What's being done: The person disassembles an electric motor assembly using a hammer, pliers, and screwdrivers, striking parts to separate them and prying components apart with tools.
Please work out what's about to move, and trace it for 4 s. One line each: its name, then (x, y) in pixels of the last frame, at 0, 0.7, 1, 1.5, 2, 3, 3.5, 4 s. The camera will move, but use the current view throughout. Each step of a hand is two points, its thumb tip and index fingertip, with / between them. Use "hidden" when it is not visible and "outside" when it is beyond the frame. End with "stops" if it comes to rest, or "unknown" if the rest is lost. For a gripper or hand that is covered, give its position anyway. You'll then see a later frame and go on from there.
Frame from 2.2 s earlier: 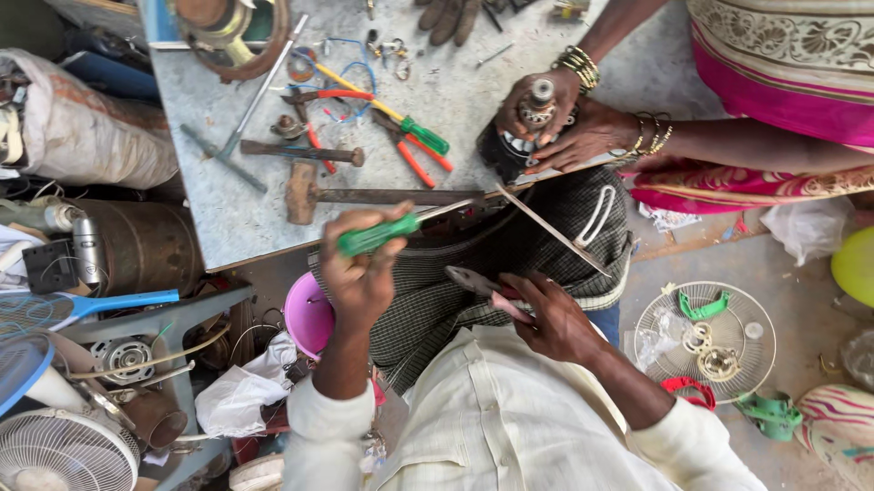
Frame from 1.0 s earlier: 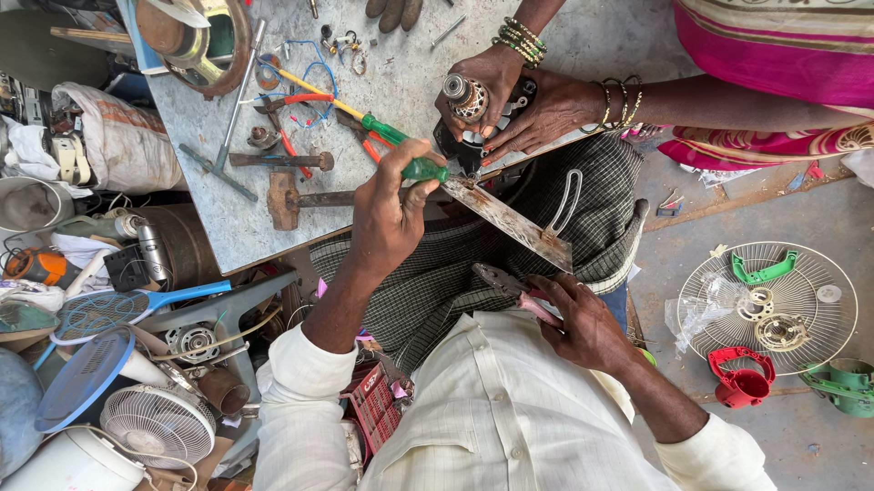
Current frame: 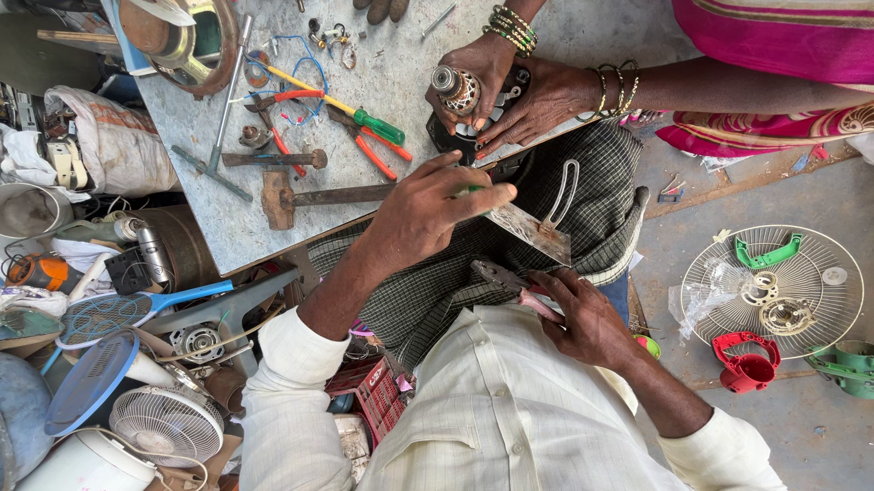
green-handled screwdriver: (471, 191) (478, 202) (490, 202) (483, 215) (508, 212) (463, 154) (428, 163) (428, 171)
pink-handled pliers: (522, 289) (574, 302) (571, 314) (599, 297) (583, 259) (610, 222) (526, 243) (506, 267)
rusty metal plate with slotted arm: (522, 228) (522, 228) (522, 228) (522, 228) (522, 228) (522, 228) (522, 228) (491, 214)
left hand: (471, 200)/(509, 187) (487, 211)/(491, 193) (487, 200)/(502, 186) (483, 206)/(506, 181) (524, 211)/(511, 190) (480, 157)/(475, 140) (453, 168)/(441, 153) (452, 175)/(442, 164)
right hand: (545, 321)/(533, 272) (602, 342)/(587, 285) (595, 349)/(585, 295) (606, 342)/(596, 294) (599, 288)/(631, 232) (605, 220)/(629, 164) (525, 259)/(544, 226) (527, 279)/(536, 245)

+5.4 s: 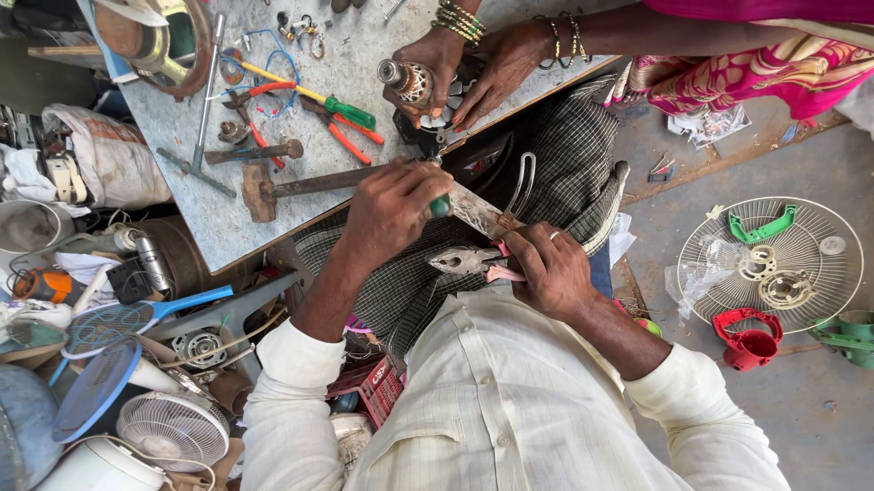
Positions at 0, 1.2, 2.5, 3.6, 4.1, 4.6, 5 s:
green-handled screwdriver: (440, 205) (461, 196) (369, 261) (360, 135) (373, 122) (354, 155) (354, 155)
pink-handled pliers: (481, 263) (564, 245) (523, 243) (526, 236) (539, 225) (543, 213) (560, 213)
electric motor assembly: (421, 101) (421, 101) (421, 101) (421, 101) (421, 101) (421, 101) (455, 34)
rusty metal plate with slotted arm: (478, 213) (494, 223) hidden hidden hidden hidden hidden
left hand: (437, 193)/(450, 179) (458, 201)/(462, 182) (355, 270)/(365, 250) (332, 149)/(337, 132) (349, 142)/(348, 121) (455, 128)/(424, 83) (520, 55)/outside
right hand: (507, 263)/(507, 236) (543, 251)/(553, 209) (522, 285)/(531, 250) (524, 278)/(532, 251) (530, 270)/(545, 242) (539, 265)/(553, 212) (557, 263)/(575, 215)

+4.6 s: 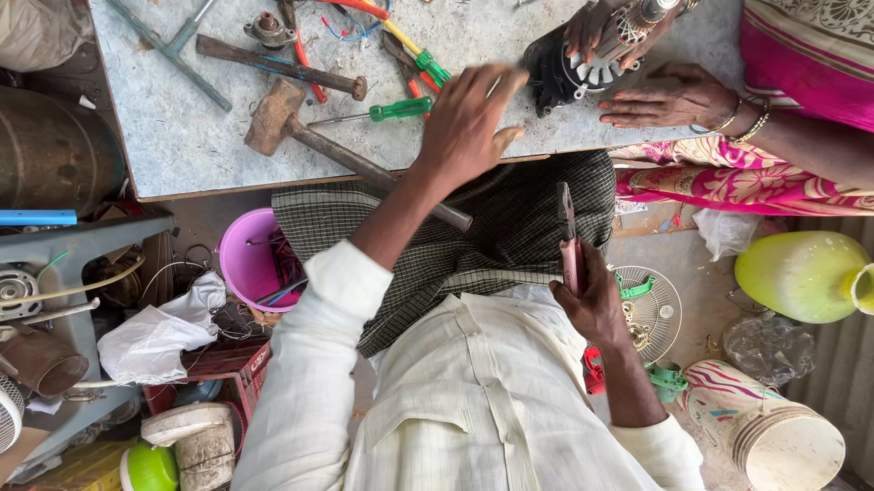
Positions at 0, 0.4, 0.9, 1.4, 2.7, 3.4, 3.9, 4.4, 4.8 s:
pink-handled pliers: (568, 239) (578, 242) (577, 245) (576, 246) (635, 241) (616, 227) (608, 227) (686, 273) (646, 252)
electric motor assembly: (590, 57) (615, 47) (616, 53) (592, 82) (579, 121) (585, 125) (585, 116) (581, 120) (566, 135)
left hand: (521, 131)/(519, 74) (603, 89)/outside (633, 78)/outside (558, 129)/(596, 22) (548, 140)/(554, 86) (560, 161)/(606, 59) (570, 160)/(613, 71) (561, 170)/(599, 81) (557, 165)/(597, 74)
right hand: (555, 287)/(574, 241) (566, 288)/(587, 248) (567, 292)/(591, 249) (566, 291)/(586, 250) (626, 258)/(659, 234) (617, 245)/(646, 219) (616, 260)/(637, 220) (671, 274)/(723, 261) (633, 270)/(682, 243)

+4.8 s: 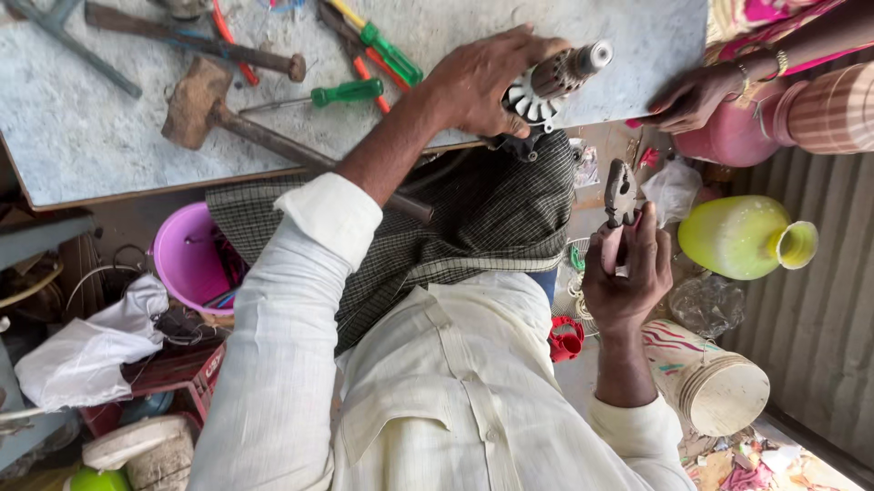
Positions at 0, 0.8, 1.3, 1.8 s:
pink-handled pliers: (619, 215) (584, 209) (574, 223) (571, 189)
electric motor assembly: (541, 93) (501, 3) (494, 32) (483, 52)
left hand: (524, 131)/(565, 30) outside (493, 38)/(501, 14) (508, 88)/(492, 21)
right hand: (605, 235)/(654, 204) (558, 245)/(593, 206) (541, 242)/(542, 234) (561, 222)/(552, 206)

